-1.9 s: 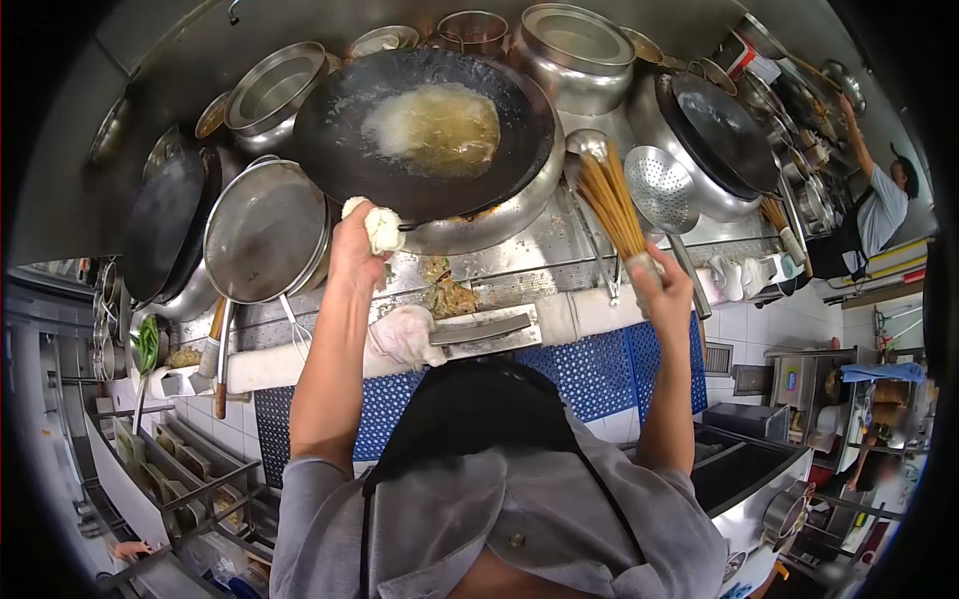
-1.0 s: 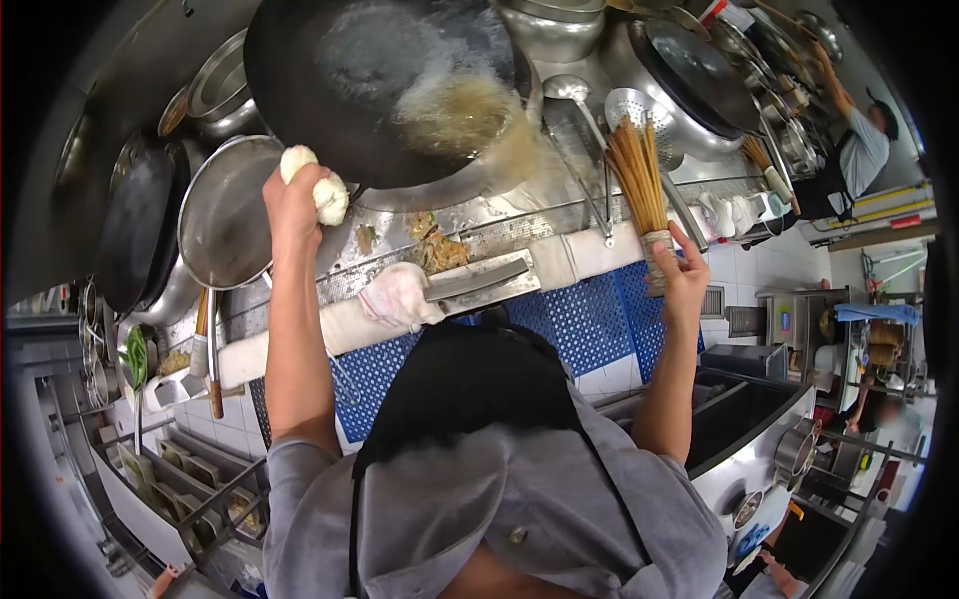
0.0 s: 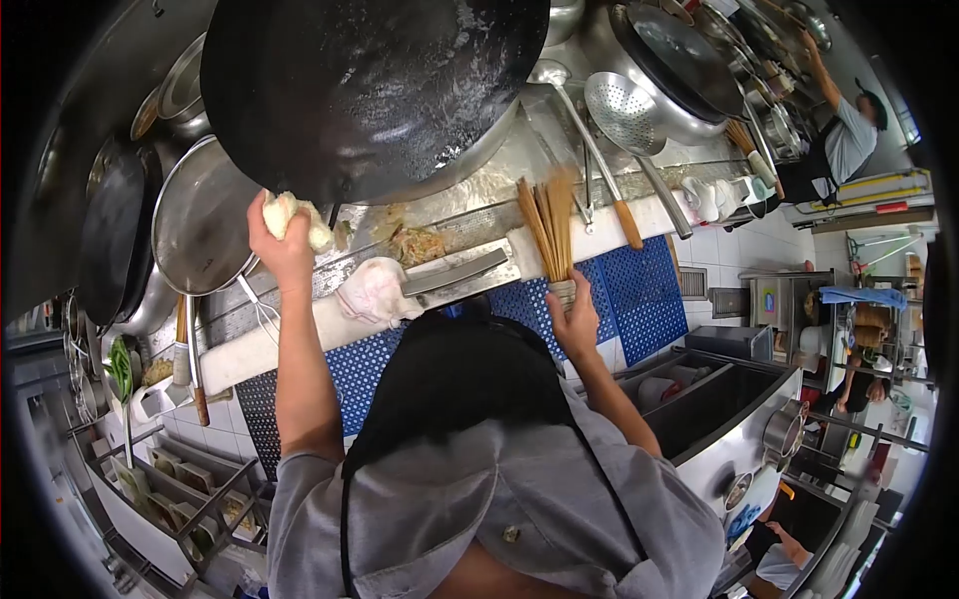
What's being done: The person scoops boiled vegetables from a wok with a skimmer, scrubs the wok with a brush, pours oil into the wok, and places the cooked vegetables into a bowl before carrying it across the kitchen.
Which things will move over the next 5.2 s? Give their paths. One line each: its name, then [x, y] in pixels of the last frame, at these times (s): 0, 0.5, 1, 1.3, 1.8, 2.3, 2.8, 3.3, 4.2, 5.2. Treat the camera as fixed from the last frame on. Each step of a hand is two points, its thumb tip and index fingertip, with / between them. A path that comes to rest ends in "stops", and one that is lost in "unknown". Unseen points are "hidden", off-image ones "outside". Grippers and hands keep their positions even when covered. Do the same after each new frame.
bamboo wok brush: [551, 240] [585, 107] outside [327, 80] [353, 94] [316, 92] [292, 96] [324, 103] [358, 90] [536, 55]
cream cloth: [298, 222] [334, 181] [386, 155] [386, 155] [345, 226] [261, 381] [248, 398] [243, 407] [257, 430] [261, 404]
left hand: [296, 207]/[270, 189] [326, 160]/[330, 156] [374, 140]/[373, 138] [377, 140]/[376, 140] [334, 202]/[351, 196] [239, 383]/[253, 350] [224, 395]/[235, 369] [215, 418]/[226, 388] [241, 429]/[237, 416] [252, 401]/[253, 380]
right hand: [552, 296]/[574, 272] [596, 199]/[614, 161] outside [382, 94]/[370, 74] [412, 99]/[401, 82] [374, 98]/[364, 73] [354, 112]/[343, 92] [388, 118]/[375, 96] [407, 113]/[398, 90] [554, 113]/[580, 98]

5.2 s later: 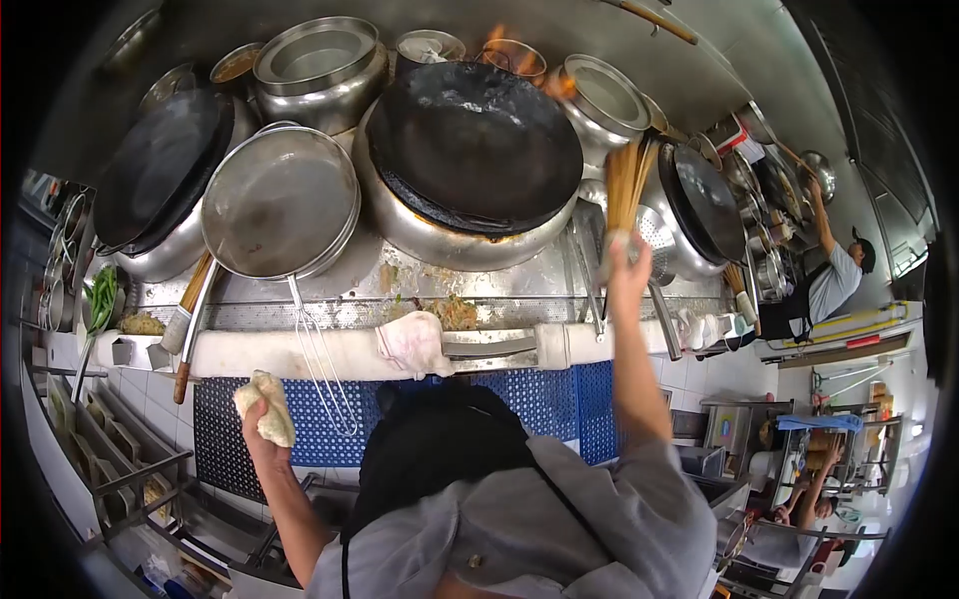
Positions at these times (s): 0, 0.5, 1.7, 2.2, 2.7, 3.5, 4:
bamboo wok brush: [625, 195] [574, 288] stops
cream cloth: [267, 407] [275, 409] [137, 348] stops
mesh strainer with wire handle: [280, 202] [280, 202] [317, 116] outside outside [506, 152] [498, 145]
left hand: [260, 402]/[261, 381] [258, 395]/[267, 380] [177, 414]/[177, 417] [250, 375]/[244, 365] [250, 415]/[256, 419] unknown
right hand: [617, 241]/[636, 233] [571, 331]/[584, 317] [304, 356]/[321, 311] [389, 103]/[408, 68] [448, 58]/[445, 44] [549, 275]/[548, 267] [507, 229]/[521, 211]

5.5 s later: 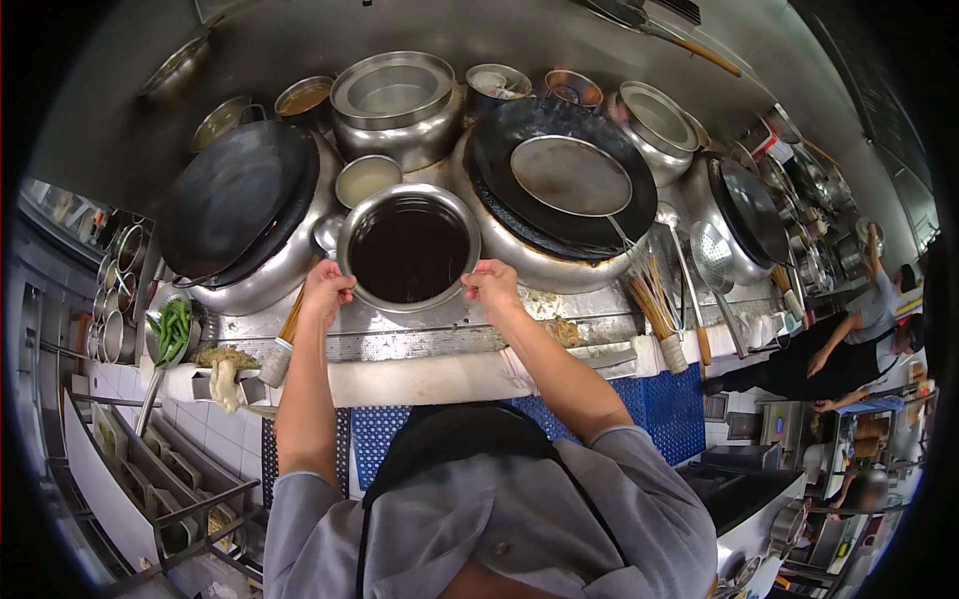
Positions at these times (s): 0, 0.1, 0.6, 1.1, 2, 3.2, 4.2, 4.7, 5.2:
steel oil pot: [409, 249] [410, 249] [444, 242] [519, 176] [538, 165] [540, 144] [483, 174] [425, 269] [424, 242]
left hand: [354, 277]/[340, 275] [356, 281]/[342, 279] [369, 260]/[354, 259] [449, 151]/[434, 147] [494, 100]/[491, 97] [551, 72]/[553, 72] [437, 127]/[425, 126] [360, 273]/[354, 270] [363, 261]/[358, 256]
right hand: [463, 277]/[471, 267] [466, 276]/[475, 266] [519, 265]/[529, 257] [601, 199]/[609, 197] [604, 190]/[606, 194] [587, 194]/[586, 199] [574, 204]/[577, 203] [481, 300]/[491, 294] [577, 290]/[594, 267]

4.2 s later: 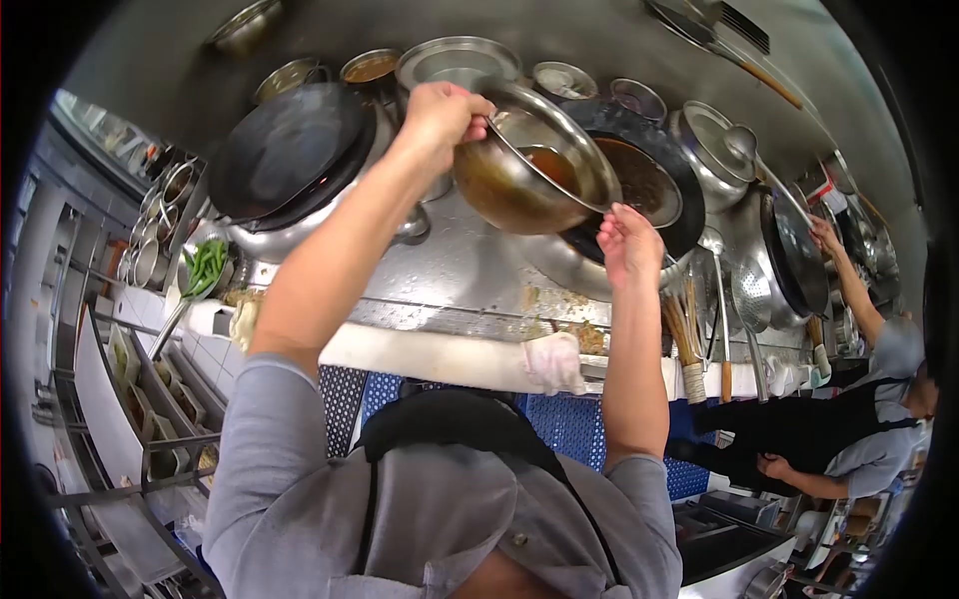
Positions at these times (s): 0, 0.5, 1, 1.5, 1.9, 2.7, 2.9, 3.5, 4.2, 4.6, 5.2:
mesh strainer with wire handle: [637, 181] [637, 181] [637, 181] [625, 179] [620, 186] [484, 193] [485, 193] [447, 200] stops
steel oil pot: [532, 162] [469, 248] [469, 222] [456, 239] stops
left hand: [490, 105]/[478, 103] [397, 239]/[392, 235] [403, 229]/[399, 224] [468, 420]/[497, 389] [400, 591]/[424, 554] [373, 411]/[365, 409] [394, 416]/[369, 409] [437, 427]/[422, 436] [536, 472]/[542, 463] [723, 580]/[714, 568] unknown
right hand: [618, 205]/[621, 205] [511, 286]/[522, 282] [608, 293]/[628, 273] [682, 315]/[697, 290] [661, 343]/[675, 311] [518, 393]/[542, 362] [515, 389]/[536, 362] [543, 441]/[564, 437] [507, 502]/[503, 496] [508, 562]/[504, 555] [471, 546]/[470, 540]

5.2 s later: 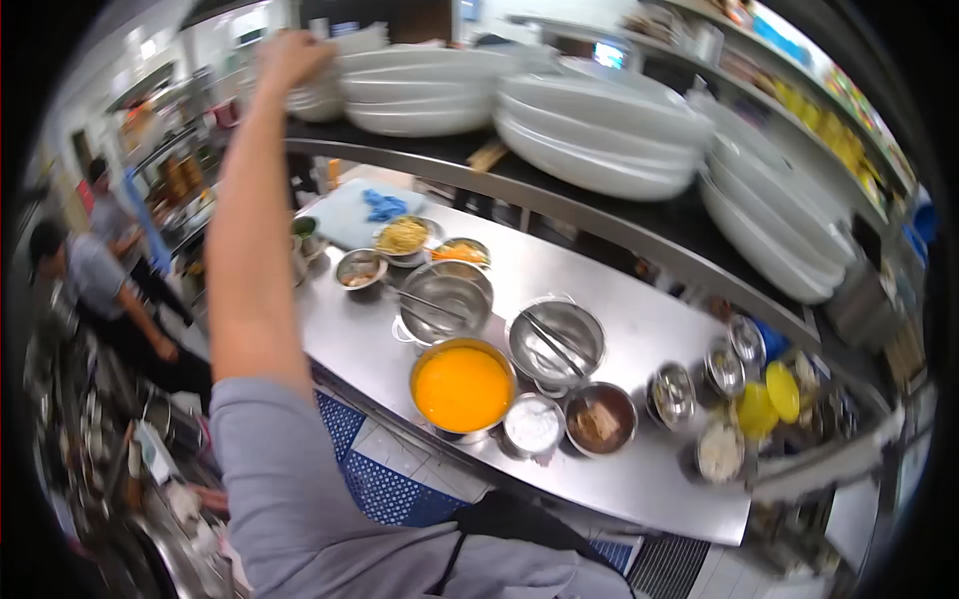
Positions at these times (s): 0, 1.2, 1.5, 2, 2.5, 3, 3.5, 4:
white square bowl: hidden hidden [645, 470] [775, 548] [790, 559] [803, 598] hidden hidden
left hand: [326, 49]/[312, 49] [411, 295]/[414, 273] [639, 522]/[619, 487] [765, 565]/[772, 553] [795, 530]/[783, 543] [823, 568]/[807, 591] unknown
right hand: [592, 545]/[587, 545] [585, 535]/[580, 534] [702, 543]/[671, 523] [780, 556]/[772, 530] [786, 581]/[801, 570] outside outside unknown

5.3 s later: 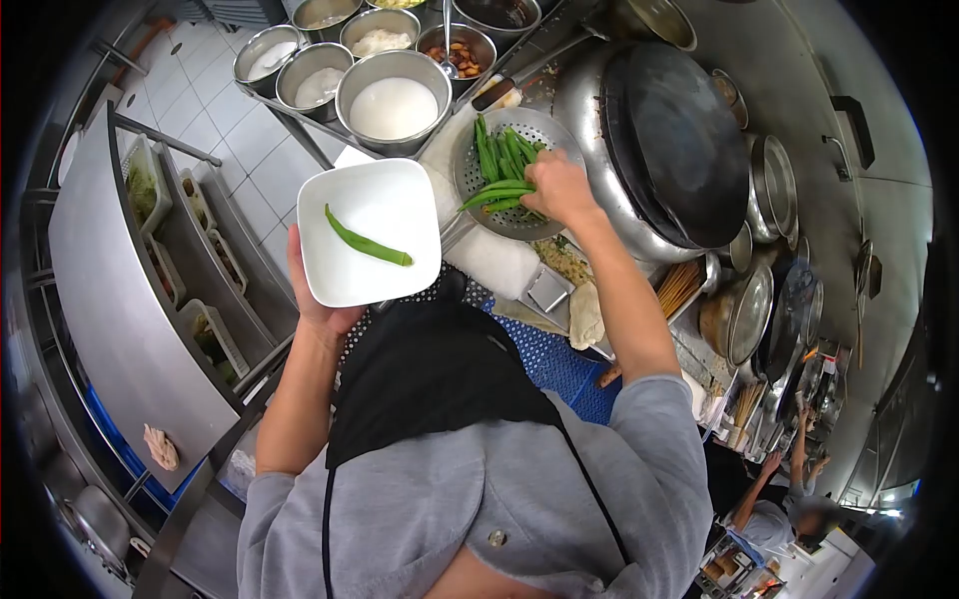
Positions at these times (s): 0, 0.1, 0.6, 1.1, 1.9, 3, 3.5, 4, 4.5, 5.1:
white square bowl: [369, 232] [371, 228] [438, 201] [371, 227] [426, 208] [355, 234] [391, 223] [399, 220] [430, 235] [540, 376]
green okra pod: [366, 241] [368, 238] [420, 213] [356, 238] [414, 221] [349, 245] [389, 244] [394, 235] [419, 250] [519, 372]
green okra pod: [499, 189] [514, 173] [463, 194] [395, 217] [475, 209] [387, 224] [429, 215] [433, 212] [472, 247] [546, 400]
green okra pod: [494, 198] [506, 182] [401, 211] [344, 244] [394, 218] [334, 255] [368, 242] [376, 238] [403, 245] [516, 356]
green okra pod: hidden hidden hidden hidden [423, 190] [339, 232] [374, 219] [383, 220] [420, 225] [533, 357]
green okra pod: hidden hidden hidden hidden hidden hidden hidden [515, 157] [442, 191] [564, 362]
left hand: [293, 227]/[348, 201] [292, 222]/[351, 195] [349, 182]/[419, 162] [289, 224]/[355, 194] [340, 185]/[414, 169] [274, 237]/[331, 203] [302, 222]/[370, 188] [318, 221]/[374, 190] [354, 197]/[423, 192] [525, 311]/[552, 330]
right hand: [530, 200]/[534, 183] [543, 193]/[551, 176] [538, 172]/[554, 172] [532, 206]/[545, 200] [504, 201]/[512, 197] [528, 180]/[534, 176] [493, 180]/[510, 170] [510, 175]/[523, 176] [482, 223]/[508, 204] [600, 386]/[609, 389]

